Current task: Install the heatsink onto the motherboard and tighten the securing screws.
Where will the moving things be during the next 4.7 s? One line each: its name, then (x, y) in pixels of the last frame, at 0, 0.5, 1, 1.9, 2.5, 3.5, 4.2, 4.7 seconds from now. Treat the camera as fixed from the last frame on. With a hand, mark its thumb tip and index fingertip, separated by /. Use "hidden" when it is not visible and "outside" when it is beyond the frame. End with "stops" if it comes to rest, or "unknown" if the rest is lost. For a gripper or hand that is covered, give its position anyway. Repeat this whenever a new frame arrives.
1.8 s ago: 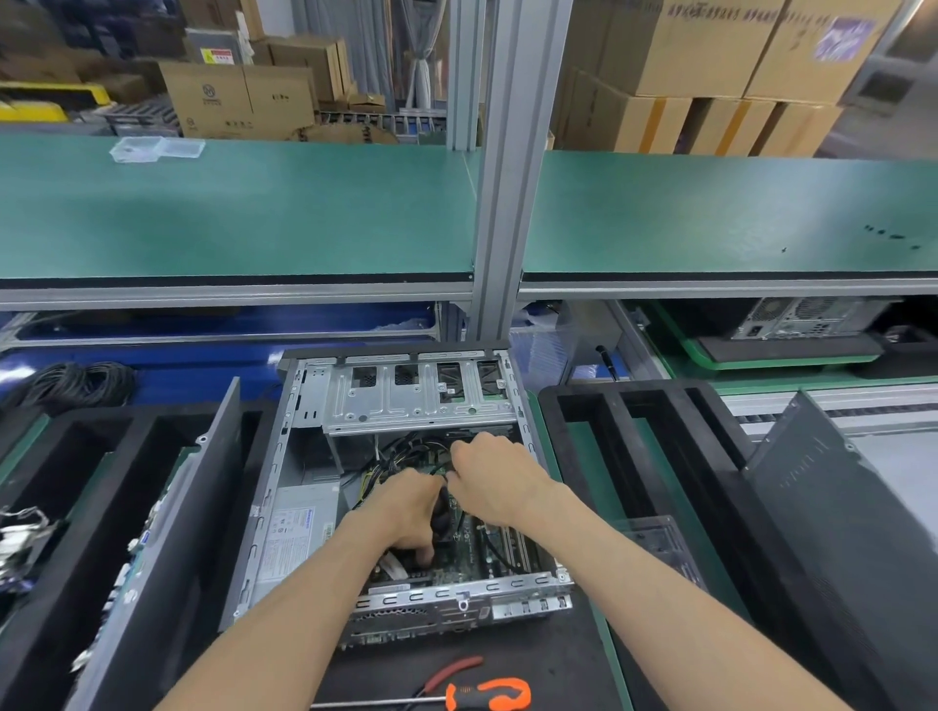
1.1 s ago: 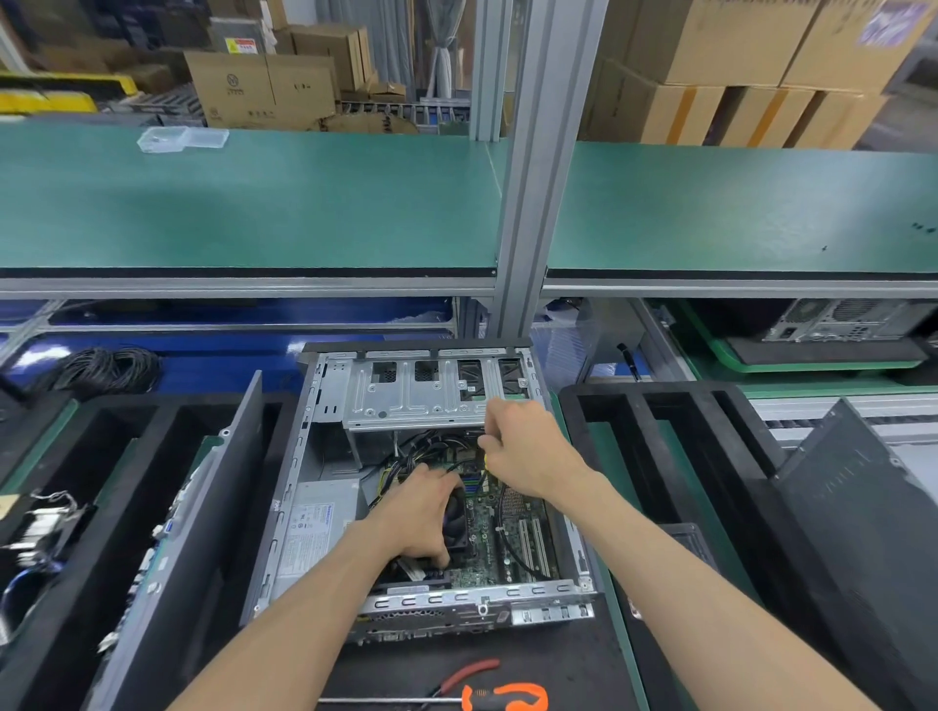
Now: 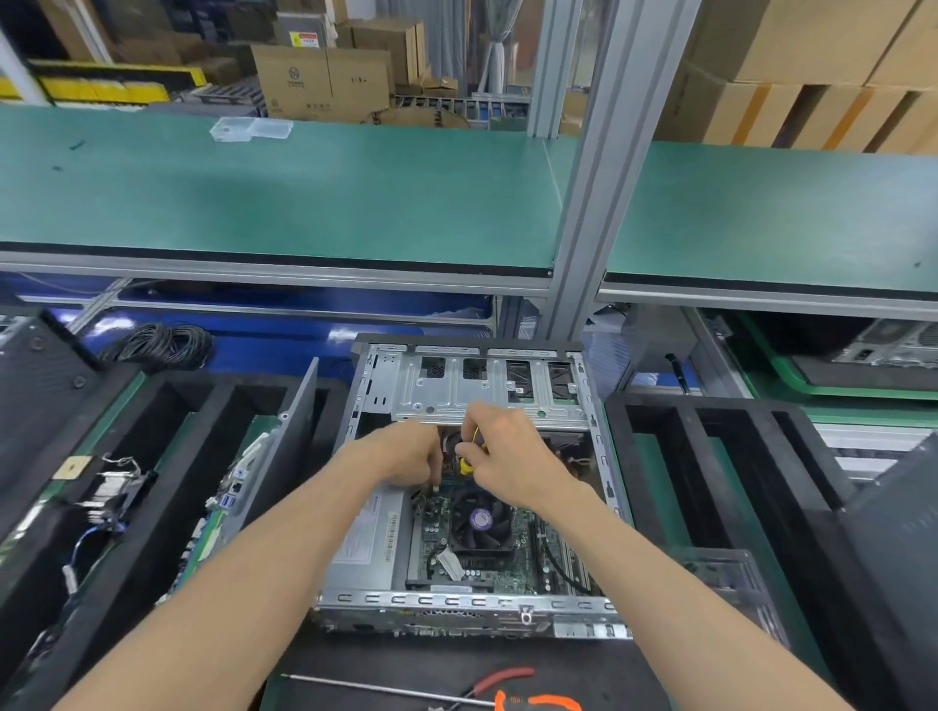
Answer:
left hand: (415, 467)/(434, 489) (412, 471)/(437, 500) (408, 487)/(432, 499) (421, 480)/(427, 483) (411, 493)/(423, 510) (422, 489)/(431, 500) (415, 490)/(427, 509) (415, 492)/(427, 512)
right hand: (460, 440)/(470, 440) (446, 446)/(454, 444) (437, 465)/(441, 456) (442, 483)/(440, 479) (429, 463)/(432, 444) (446, 482)/(439, 481) (444, 465)/(451, 472) (432, 469)/(439, 458)

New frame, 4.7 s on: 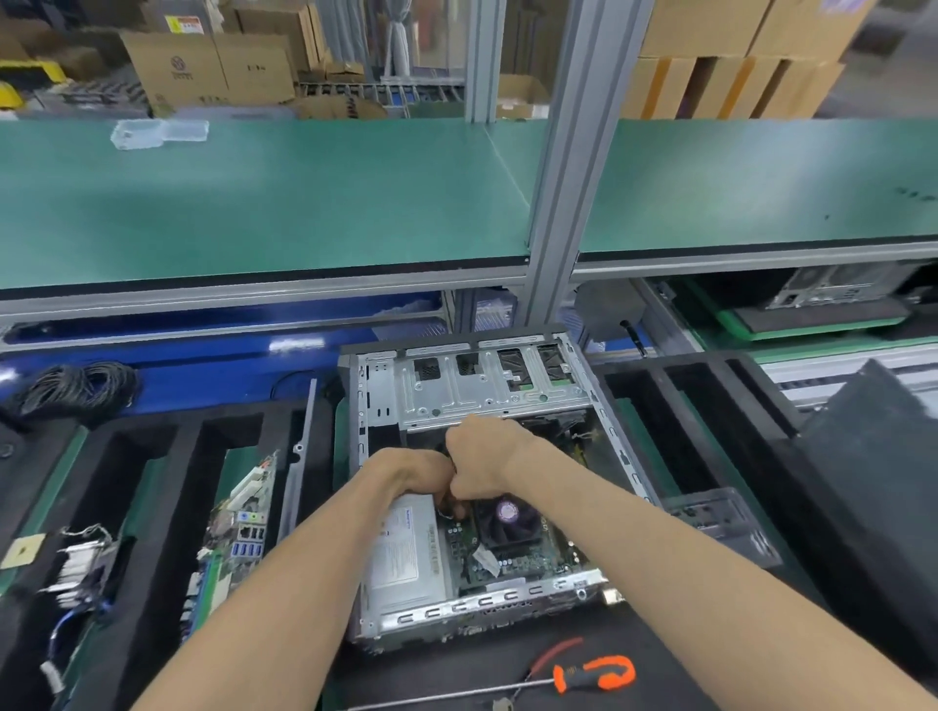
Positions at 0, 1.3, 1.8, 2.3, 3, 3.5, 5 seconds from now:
yellow and black screwdriver: hidden (512, 498) (512, 498) (512, 484) (499, 474) hidden (465, 456)
left hand: (437, 497)/(455, 515) (481, 487)/(466, 490) (481, 481)/(456, 493) (467, 475)/(464, 494) (457, 493)/(466, 489) (445, 473)/(454, 475) (466, 488)/(463, 478)
right hand: (460, 472)/(463, 459) (497, 559)/(500, 470) (502, 549)/(494, 471) (527, 491)/(508, 469) (507, 465)/(500, 462) (461, 464)/(449, 441) (471, 458)/(472, 434)

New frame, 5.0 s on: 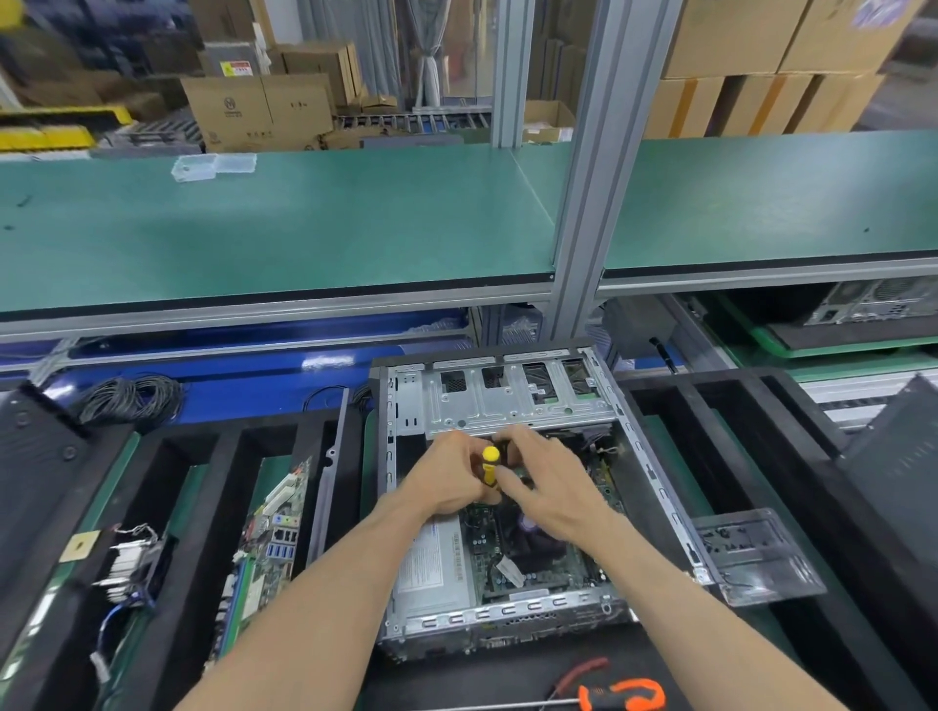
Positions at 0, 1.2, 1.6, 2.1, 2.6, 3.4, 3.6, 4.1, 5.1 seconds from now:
yellow and black screwdriver: (490, 466) hidden hidden (489, 459) (479, 457) (480, 443) (480, 437) (514, 406) (487, 471)
CPU heatsink with black fan: (529, 531) (529, 531) (529, 531) (529, 531) (522, 523) (530, 514) (534, 513) (540, 509) (554, 506)
left hand: (490, 498)/(488, 488) (467, 486)/(482, 490) (474, 494)/(486, 490) (483, 494)/(502, 481) (501, 484)/(475, 476) (501, 448)/(464, 473) (506, 441)/(468, 467) (520, 420)/(526, 430) (460, 477)/(465, 477)
right hand: (496, 468)/(497, 445) (477, 440)/(485, 427) (476, 447)/(473, 407) (490, 444)/(490, 432) (527, 561)/(516, 487) (525, 552)/(517, 475) (529, 551)/(521, 475) (536, 545)/(528, 476) (549, 538)/(546, 472)

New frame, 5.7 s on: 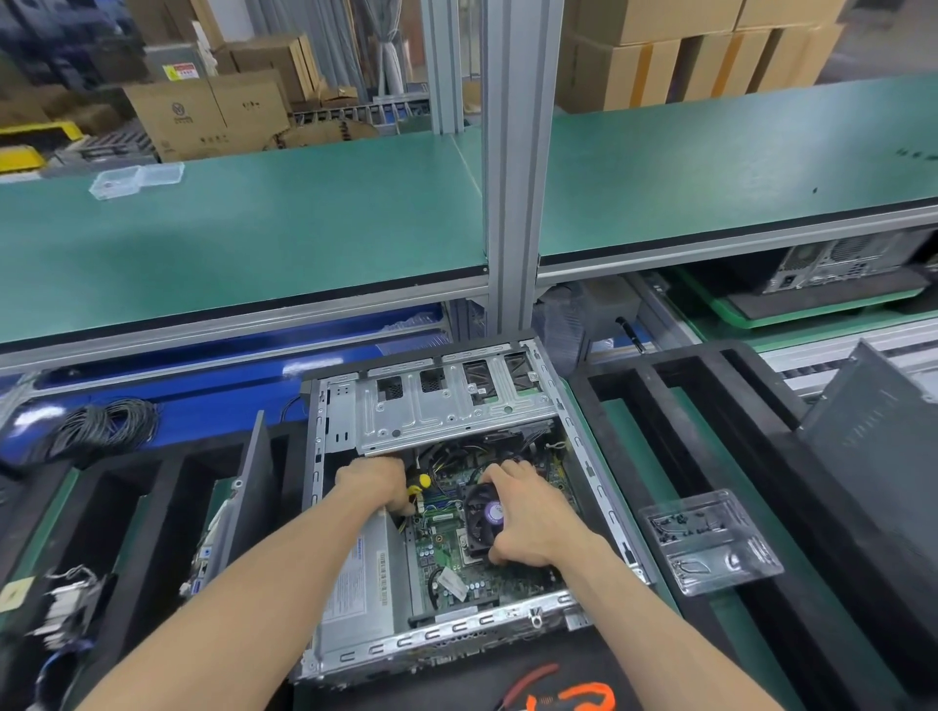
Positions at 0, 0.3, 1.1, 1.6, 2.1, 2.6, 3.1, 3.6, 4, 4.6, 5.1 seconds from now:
CPU heatsink with black fan: (490, 516) (489, 516) (487, 514) (487, 513) (485, 515) (481, 517) (482, 516) (486, 504) (522, 441) (682, 410) (585, 448)
left hand: (414, 509)/(385, 483) (414, 499)/(389, 488) (416, 515)/(406, 528) (410, 523)/(401, 535) (410, 521)/(405, 535) (410, 517)/(417, 528) (426, 507)/(424, 513) (446, 489)/(443, 500) (481, 415)/(482, 426) (657, 391)/(647, 384) (560, 416)/(560, 430)
right hand: (485, 551)/(484, 477) (483, 553)/(481, 477) (483, 552)/(481, 474) (482, 552)/(481, 474) (482, 554)/(480, 477) (482, 553)/(479, 482) (479, 553)/(478, 481) (487, 547)/(485, 465) (516, 489)/(526, 404) (698, 449)/(689, 378) (599, 476)/(585, 411)

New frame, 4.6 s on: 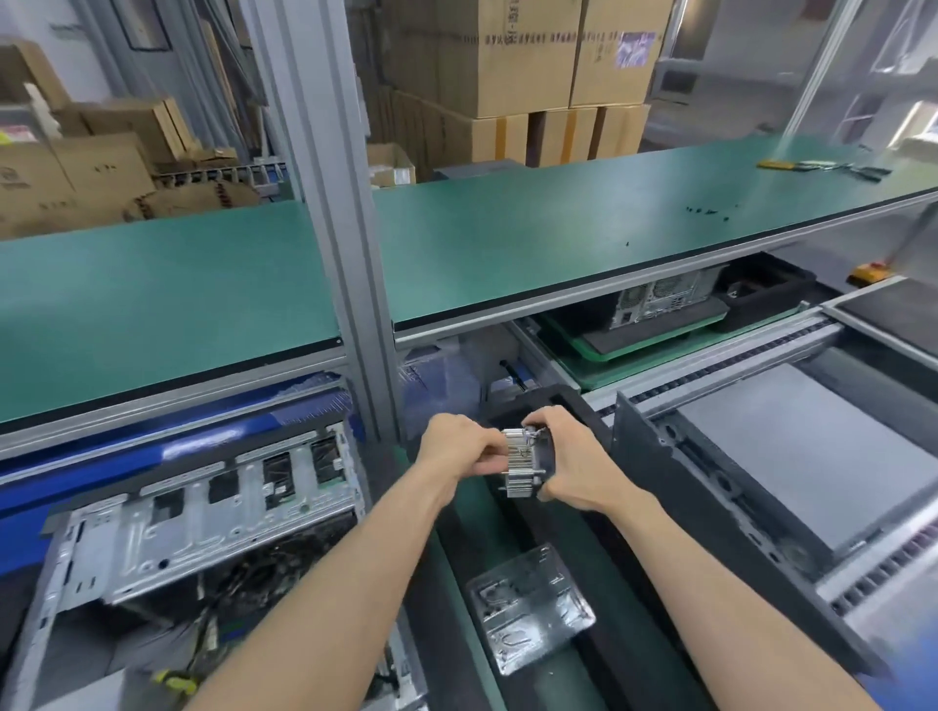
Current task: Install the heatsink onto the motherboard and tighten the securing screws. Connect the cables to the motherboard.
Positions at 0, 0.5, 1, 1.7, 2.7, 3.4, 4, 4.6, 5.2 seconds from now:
yellow and black screwdriver: (176, 682) (176, 682) (176, 682) (176, 682) (176, 682) (176, 682) outside outside outside
CPU heatsink with black fan: (526, 460) (450, 511) (324, 576) (301, 620) stops
left hand: (502, 446)/(494, 440) (422, 482)/(424, 496) (286, 540)/(293, 558) (235, 587)/(248, 575) outside outside outside outside outside
right hand: (543, 496)/(530, 428) (465, 537)/(447, 472) (342, 609)/(327, 535) (309, 638)/(297, 561) outside outside outside outside outside

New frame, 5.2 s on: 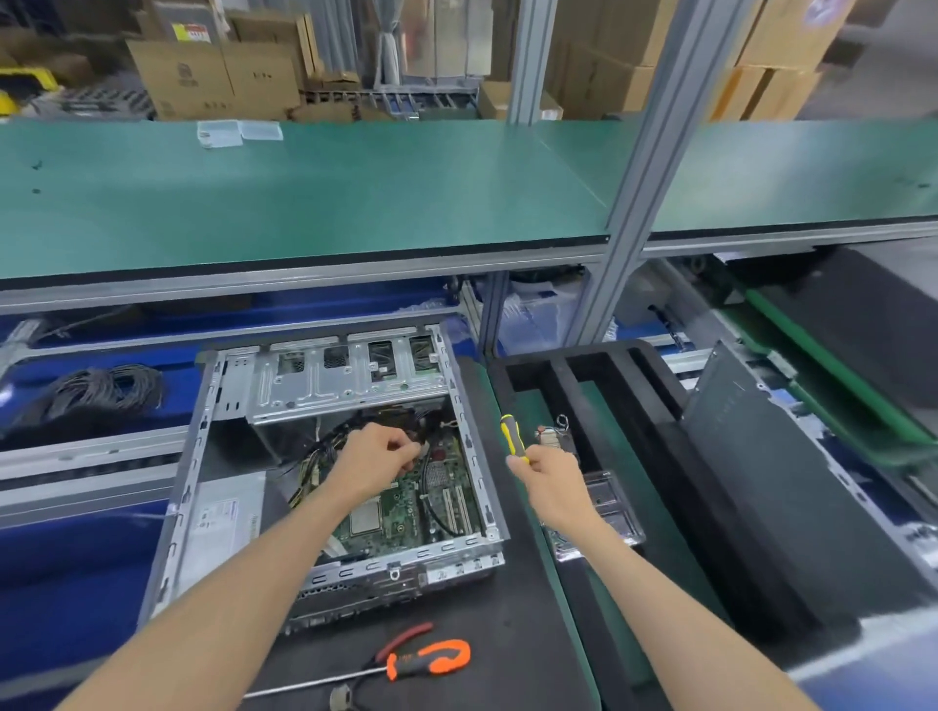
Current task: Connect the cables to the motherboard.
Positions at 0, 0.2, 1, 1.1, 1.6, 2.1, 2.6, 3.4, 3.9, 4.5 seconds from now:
yellow and black screwdriver: (514, 440) (511, 485) (508, 574) (508, 574) (508, 574) hidden hidden hidden hidden hidden
left hand: (416, 443)/(415, 466) (409, 457)/(409, 478) (395, 467)/(397, 483) (393, 465)/(396, 479) (360, 475)/(371, 474) (351, 515)/(363, 506) (356, 528)/(364, 496) (359, 531)/(368, 493) (361, 520)/(367, 496) (348, 525)/(361, 494)
right hand: (512, 454)/(537, 478) (505, 503)/(530, 518) (508, 514)/(517, 524) (503, 473)/(508, 485) (398, 433)/(393, 436) (383, 519)/(389, 504) (376, 535)/(384, 506) (375, 535)/(385, 503) (373, 539)/(376, 510) (386, 481)/(389, 481)

